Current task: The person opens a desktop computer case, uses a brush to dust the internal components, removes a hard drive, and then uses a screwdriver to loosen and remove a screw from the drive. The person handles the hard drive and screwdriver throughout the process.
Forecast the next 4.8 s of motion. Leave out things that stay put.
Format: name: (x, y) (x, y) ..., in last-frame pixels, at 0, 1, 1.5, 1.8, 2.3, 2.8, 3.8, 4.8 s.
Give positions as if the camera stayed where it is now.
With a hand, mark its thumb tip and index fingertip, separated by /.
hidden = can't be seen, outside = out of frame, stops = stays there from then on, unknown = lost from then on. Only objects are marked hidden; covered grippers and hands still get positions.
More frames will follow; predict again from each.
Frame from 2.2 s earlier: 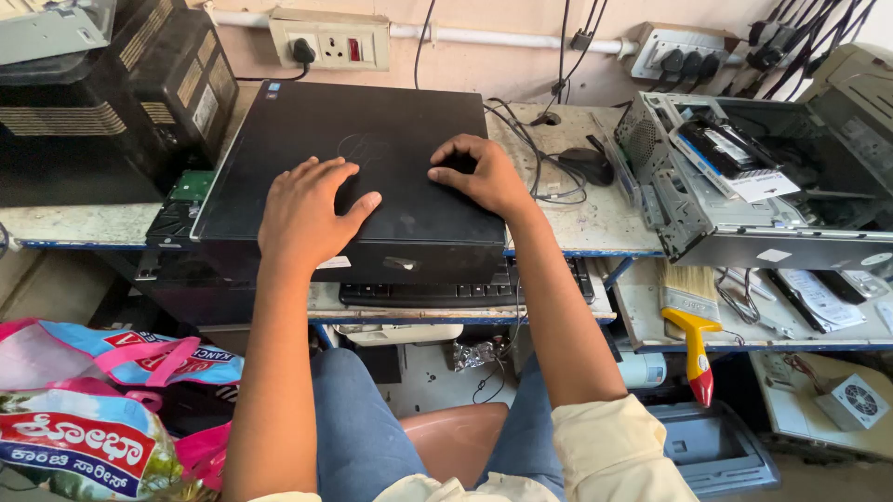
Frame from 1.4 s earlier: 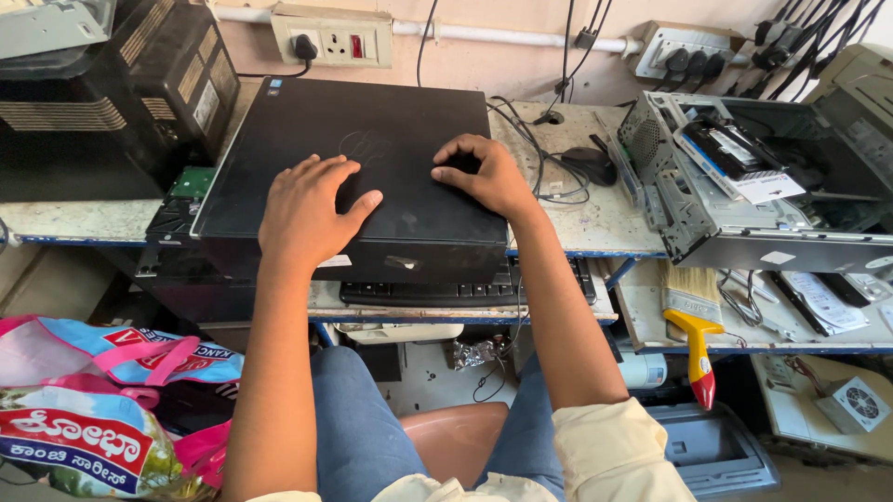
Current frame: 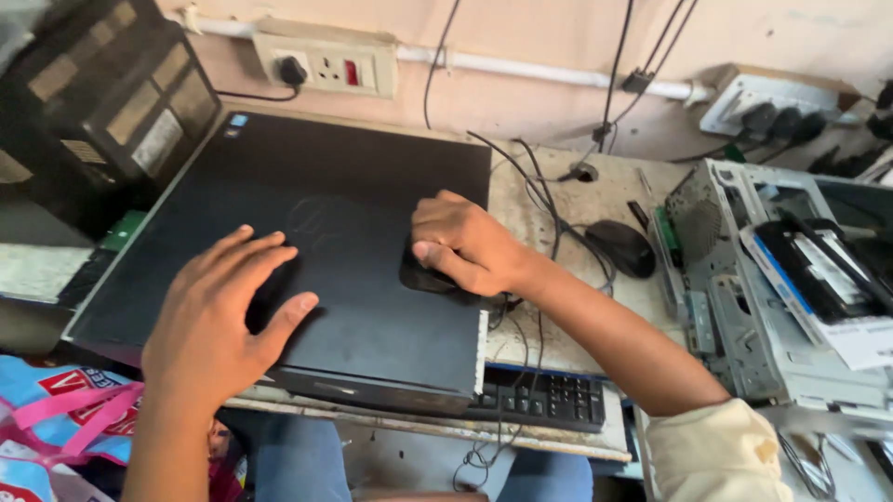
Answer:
black HP computer case cover: (307, 244) (321, 242) (316, 251) (298, 247) (311, 245) (304, 235) (306, 226) (238, 209)
left hand: (311, 299)/(288, 249) (469, 254)/(424, 272) (458, 240)/(430, 262) (439, 262)/(425, 271) (189, 260)/(192, 244) (178, 257)/(186, 262) (145, 291)/(160, 276) (209, 333)/(179, 248)
right hand: (421, 250)/(447, 253) (513, 199)/(496, 166) (503, 196)/(505, 205) (469, 227)/(469, 223) (415, 262)/(440, 261) (417, 250)/(453, 246) (395, 226)/(462, 222) (446, 129)/(405, 98)

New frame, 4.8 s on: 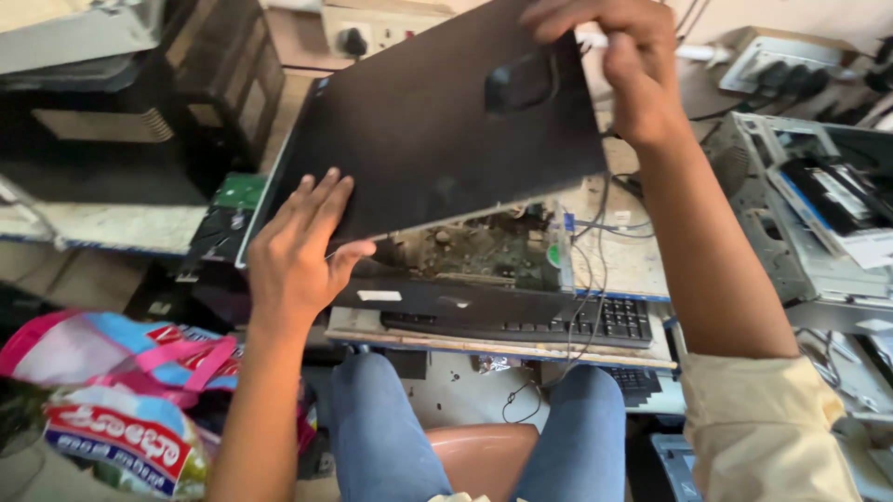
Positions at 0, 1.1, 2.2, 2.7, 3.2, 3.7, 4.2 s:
black HP computer case cover: (426, 132) (264, 82) (186, 68) (181, 87) (204, 94) stops
off-white printer part: (77, 31) (77, 31) (77, 31) (77, 31) (77, 31) outside outside
left hand: (381, 238)/(344, 178) (239, 149)/(234, 156) (217, 172)/(205, 164) (210, 181)/(160, 161) outside outside outside
right hand: (617, 55)/(555, 44) (380, 143)/(343, 57) (572, 201)/(581, 177) (567, 212)/(577, 190) (595, 188)/(598, 187) (588, 198)/(593, 192) (577, 204)/(583, 193)

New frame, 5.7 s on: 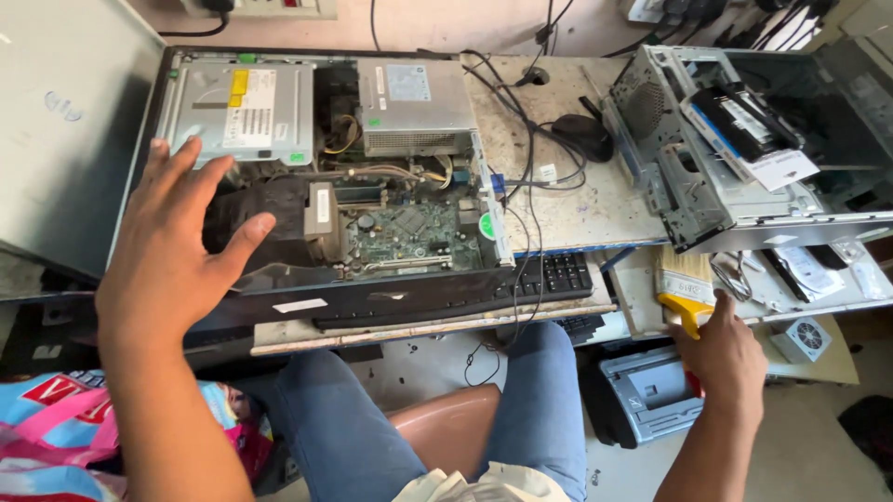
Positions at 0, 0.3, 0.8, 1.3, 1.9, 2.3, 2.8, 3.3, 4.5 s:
paintbrush with yellow and red handle: (687, 304) (667, 305) (691, 305) (632, 269) (453, 161) (415, 163) (407, 218) (389, 224) (373, 95)
left hand: (268, 220)/(224, 160) (253, 217)/(213, 162) (215, 199)/(193, 163) (143, 175)/(169, 166) (155, 176)/(174, 168) (153, 177)/(170, 167) (155, 176)/(171, 168) (160, 171)/(170, 164) (134, 181)/(153, 172)
right hand: (671, 329)/(723, 300) (683, 349)/(673, 294) (699, 346)/(683, 317) unknown

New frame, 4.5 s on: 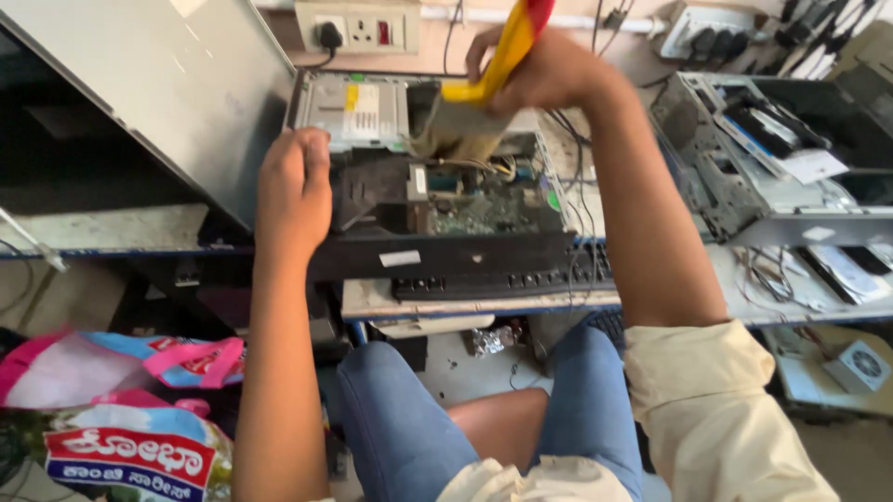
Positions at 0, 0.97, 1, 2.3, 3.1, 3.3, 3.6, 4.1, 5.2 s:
paintbrush with yellow and red handle: (481, 86) (529, 74) (526, 73) (443, 113) (447, 97) (444, 90) (456, 71) (591, 94) (482, 76)
silver optical drive in metal cage: (353, 112) (359, 112) (359, 112) (365, 125) (362, 115) (360, 107) (375, 101) (379, 89) (354, 81)
left hand: (321, 138)/(323, 139) (419, 152)/(417, 113) (419, 153)/(420, 111) (347, 99)/(363, 83) (373, 85)/(356, 80) (380, 125)/(377, 71) (379, 140)/(415, 80) (379, 113)/(412, 51) (330, 140)/(302, 104)
right hand: (501, 107)/(487, 73) (530, 72)/(538, 66) (525, 73)/(531, 66) (427, 149)/(409, 137) (419, 129)/(409, 120) (421, 111)/(421, 110) (433, 88)/(432, 81) (618, 71)/(597, 58) (505, 96)/(511, 94)

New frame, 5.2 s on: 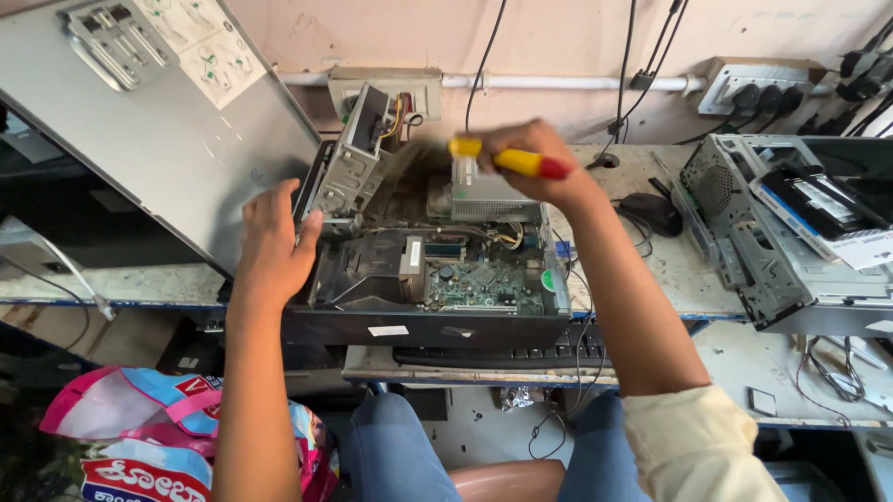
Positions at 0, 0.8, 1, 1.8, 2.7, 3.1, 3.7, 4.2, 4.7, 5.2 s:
paintbrush with yellow and red handle: (472, 151) (421, 139) (478, 166) (478, 175) (480, 202) (460, 222) (315, 189) (440, 176) (505, 181) (506, 154)
left hand: (320, 217)/(295, 183) (320, 218)/(309, 199) (318, 217)/(305, 199) (323, 217)/(305, 201) (323, 220)/(303, 204) (310, 216)/(299, 200) (191, 221)/(269, 165) (237, 230)/(305, 197) (347, 268)/(331, 218) (355, 276)/(340, 225)
right hand: (497, 169)/(501, 169) (437, 179)/(427, 159) (465, 188)/(452, 165) (488, 195)/(475, 175) (502, 245)/(492, 231) (462, 257)/(458, 242) (339, 241)/(332, 218) (440, 213)/(422, 183) (519, 213)/(506, 202) (520, 177)/(516, 163)

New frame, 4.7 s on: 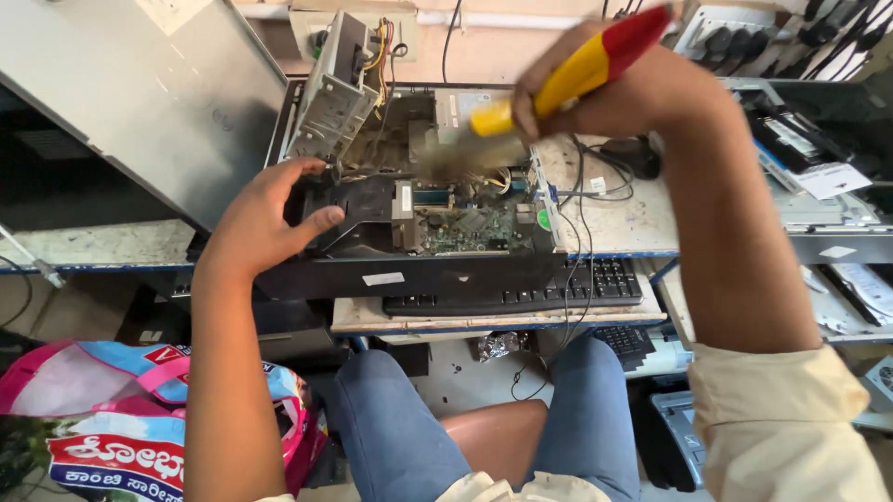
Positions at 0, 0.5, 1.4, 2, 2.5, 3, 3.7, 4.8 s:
paintbrush with yellow and red handle: (509, 114) (503, 90) (514, 108) (693, 213) (633, 219) (645, 218) stops
right hand: (527, 147)/(514, 135) (520, 114)/(516, 98) (529, 132)/(522, 123) (712, 239)/(691, 230) (642, 244)/(633, 224) (609, 231)/(612, 211) (505, 235)/(513, 229) (407, 187)/(413, 186)

